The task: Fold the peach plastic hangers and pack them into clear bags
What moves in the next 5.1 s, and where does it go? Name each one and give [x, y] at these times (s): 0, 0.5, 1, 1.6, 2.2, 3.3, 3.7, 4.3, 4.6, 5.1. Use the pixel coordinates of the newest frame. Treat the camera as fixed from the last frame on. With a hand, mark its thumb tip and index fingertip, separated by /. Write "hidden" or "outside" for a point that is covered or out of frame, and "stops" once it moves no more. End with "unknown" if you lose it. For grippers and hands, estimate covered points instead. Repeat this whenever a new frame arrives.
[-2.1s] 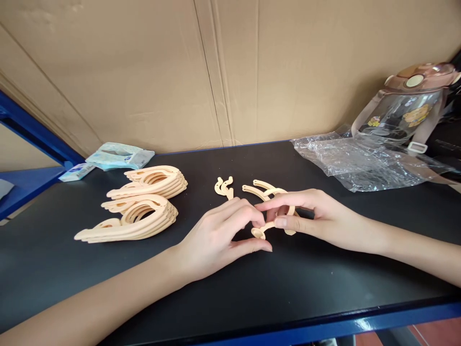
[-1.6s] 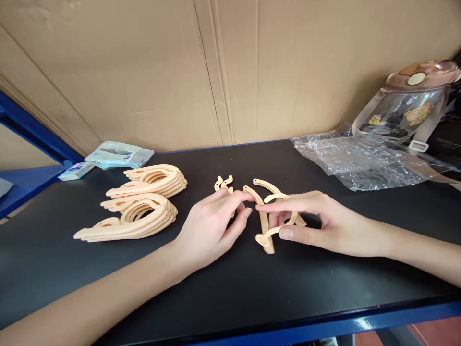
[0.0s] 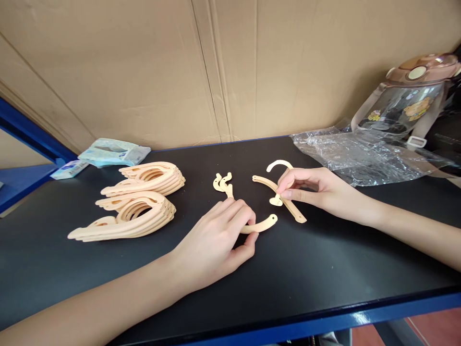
peach plastic hanger hook: [288, 170] [289, 172] [279, 177] [276, 181] [278, 182] [282, 170] [272, 187] [272, 189] [259, 192] [259, 192]
peach plastic hanger arm: [249, 229] [242, 233] [248, 228] [252, 230] [254, 230] [239, 217] [239, 218] [241, 222] [235, 212] [230, 207]
left hand: [250, 230]/[252, 235] [259, 234]/[247, 233] [263, 232]/[249, 240] [266, 236]/[264, 236] [262, 238]/[268, 228] [252, 219]/[255, 223] [255, 220]/[258, 224] [254, 225]/[253, 228] [254, 216]/[256, 223] [250, 214]/[254, 225]
right hand: [282, 194]/[279, 197] [284, 193]/[278, 201] [280, 205]/[279, 208] [277, 217]/[278, 216] [276, 215]/[279, 219] [279, 203]/[279, 202] [260, 207]/[248, 201] [265, 210]/[248, 202] [259, 208]/[251, 193] [260, 199]/[249, 189]

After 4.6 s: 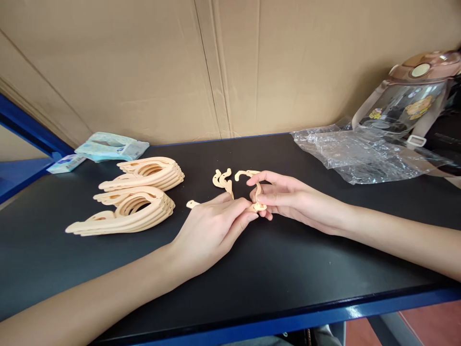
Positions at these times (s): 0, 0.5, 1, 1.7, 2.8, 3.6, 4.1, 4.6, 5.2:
peach plastic hanger hook: [258, 188] [259, 188] [260, 188] [259, 185] [264, 186] [267, 192] [279, 180] [241, 170] [231, 171]
peach plastic hanger arm: [234, 208] [229, 202] [227, 205] [226, 208] [221, 205] [218, 205] [217, 204] [218, 228] [207, 232]
peach plastic hanger arm: [250, 174] [250, 174] [250, 174] [250, 174] [250, 174] [250, 174] [250, 174] [273, 180] [273, 178]
left hand: [252, 212]/[255, 219] [249, 210]/[253, 221] [250, 213]/[255, 219] [253, 216]/[249, 220] [253, 222]/[251, 225] [253, 219]/[249, 220] [246, 206]/[244, 212] [241, 199]/[243, 204] [237, 193]/[240, 192]
right hand: [258, 204]/[250, 189] [259, 195]/[248, 185] [257, 202]/[258, 193] [256, 204]/[258, 199] [261, 196]/[250, 178] [259, 204]/[266, 218] [266, 192]/[263, 162] [268, 178]/[265, 174] [273, 176]/[271, 182]

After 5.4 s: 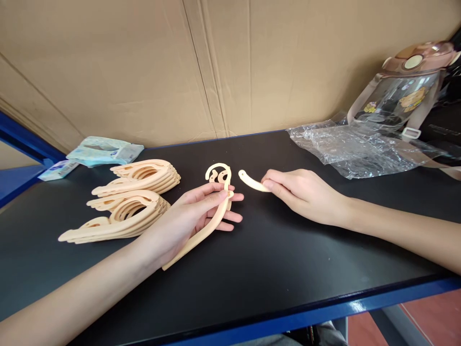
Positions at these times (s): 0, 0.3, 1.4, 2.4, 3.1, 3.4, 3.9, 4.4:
peach plastic hanger hook: [227, 172] [235, 176] [238, 182] [232, 177] [232, 177] [234, 180] [237, 182] [228, 185]
peach plastic hanger arm: [204, 234] [202, 234] [204, 247] [203, 245] [201, 247] [201, 251] [202, 251] [215, 248]
peach plastic hanger arm: [268, 189] [267, 203] [267, 208] [267, 213] [267, 213] [269, 211] [264, 193] [243, 181]
left hand: [232, 192]/[237, 189] [236, 197]/[241, 194] [238, 206]/[241, 209] [238, 208]/[233, 209] [241, 212]/[234, 214] [244, 213]/[236, 217] [246, 211]/[253, 206] [247, 220]/[249, 234]
right hand: [265, 184]/[272, 194] [259, 211]/[282, 212] [259, 220]/[269, 213] [260, 222]/[267, 215] [259, 219]/[264, 221] [257, 220]/[275, 213] [256, 209]/[261, 190] [263, 207]/[242, 203]

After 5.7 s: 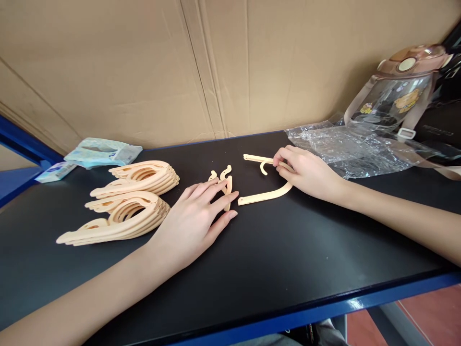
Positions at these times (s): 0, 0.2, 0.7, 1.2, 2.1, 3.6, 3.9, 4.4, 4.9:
peach plastic hanger hook: [264, 166] [263, 168] [262, 171] [260, 170] [260, 170] [255, 170] [254, 173] [253, 176] [252, 178]
peach plastic hanger arm: [268, 196] [269, 194] [268, 194] [264, 196] [257, 198] [262, 207] [262, 208] [261, 211] [262, 214]
peach plastic hanger arm: [267, 161] [266, 161] [265, 165] [263, 165] [263, 165] [257, 164] [256, 165] [255, 168] [254, 171]
small peach plastic hanger clip: [228, 185] [229, 185] [230, 189] [238, 205] [237, 214] [233, 214] [235, 217] [235, 222] [235, 228]
left hand: [234, 211]/[236, 195] [233, 208]/[233, 195] [219, 199]/[228, 190] [219, 198]/[225, 196] [241, 218]/[231, 227] [244, 218]/[225, 229] [243, 219]/[229, 224] [244, 221]/[226, 228] [245, 225]/[225, 231]
right hand: [282, 167]/[278, 169] [283, 166]/[277, 169] [279, 165]/[275, 170] [259, 207]/[251, 199] [258, 212]/[249, 200] [265, 218]/[255, 211] [265, 218]/[256, 212] [264, 219]/[255, 214] [264, 222]/[256, 219]

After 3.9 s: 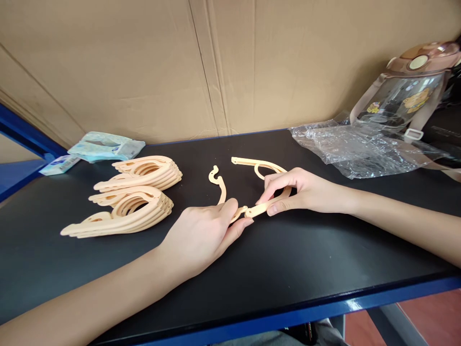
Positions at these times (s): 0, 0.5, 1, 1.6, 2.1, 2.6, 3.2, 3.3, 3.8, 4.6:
peach plastic hanger arm: [265, 206] [264, 209] [265, 212] [266, 210] [266, 211] [268, 215] [271, 211] [271, 210] [263, 212] [254, 211]
peach plastic hanger arm: [260, 162] [259, 166] [258, 168] [258, 171] [259, 173] [259, 166] [267, 160] [267, 160] [266, 163] [261, 162]
small peach plastic hanger clip: [238, 213] [238, 218] [238, 224] [236, 223] [236, 226] [246, 218] [251, 202] [250, 202] [246, 204] [257, 202]
left hand: [245, 216]/[231, 221] [247, 218]/[228, 224] [247, 222]/[227, 228] [246, 220]/[228, 228] [245, 221]/[230, 228] [241, 220]/[243, 221] [241, 216]/[249, 215] [243, 216]/[250, 215] [249, 227]/[243, 215] [239, 223]/[256, 214]
right hand: [269, 216]/[258, 209] [267, 217]/[258, 212] [267, 220]/[259, 217] [267, 218]/[260, 215] [265, 218]/[259, 217] [266, 214]/[257, 206] [266, 178]/[262, 187] [267, 174]/[264, 183] [266, 181]/[263, 184] [276, 177]/[261, 183]

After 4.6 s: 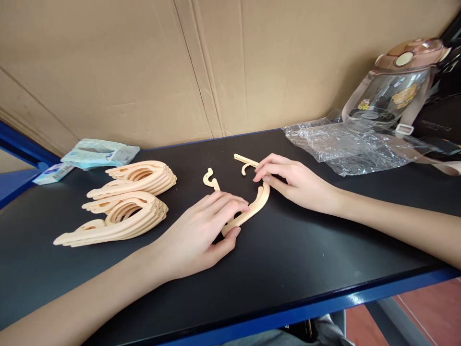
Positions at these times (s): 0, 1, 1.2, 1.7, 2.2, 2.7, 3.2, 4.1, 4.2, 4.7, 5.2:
peach plastic hanger hook: [246, 166] [271, 227] [267, 205] [254, 196] [249, 183] [245, 179] [245, 178] [245, 178] [245, 178] [240, 183] [226, 191]
peach plastic hanger arm: [249, 212] [248, 250] [241, 220] [230, 201] [228, 181] [223, 178] [227, 175] [227, 175] [227, 175] [221, 178] [211, 183]
peach plastic hanger arm: [254, 163] [281, 243] [273, 214] [265, 251] [261, 245] [256, 230] [262, 233] [262, 233] [262, 233] [253, 220] [234, 220]
small peach plastic hanger clip: [252, 203] [250, 217] [250, 192] [244, 180] [239, 172] [234, 169] [235, 169] [235, 169] [235, 169] [234, 173] [223, 181]
small peach plastic hanger clip: [213, 183] [213, 183] [213, 183] [213, 183] [213, 183] [201, 183] [203, 199] [244, 197] [253, 193] [277, 178] [269, 188]
left hand: [234, 226]/[250, 215] [235, 213]/[241, 198] [241, 224]/[249, 205] [242, 225]/[247, 197] [225, 200]/[225, 179] [205, 199]/[222, 178] [205, 203]/[223, 185] [234, 207]/[241, 183] [233, 207]/[243, 187] [238, 221]/[239, 209] [239, 217]/[225, 208]
right hand: [269, 178]/[255, 185] [263, 209]/[254, 214] [264, 188]/[265, 191] [255, 249]/[281, 245] [251, 234]/[246, 208] [254, 251]/[241, 209] [254, 231]/[245, 213] [255, 212]/[230, 188] [259, 187]/[244, 184] [257, 183]/[276, 172] [260, 193]/[258, 184]

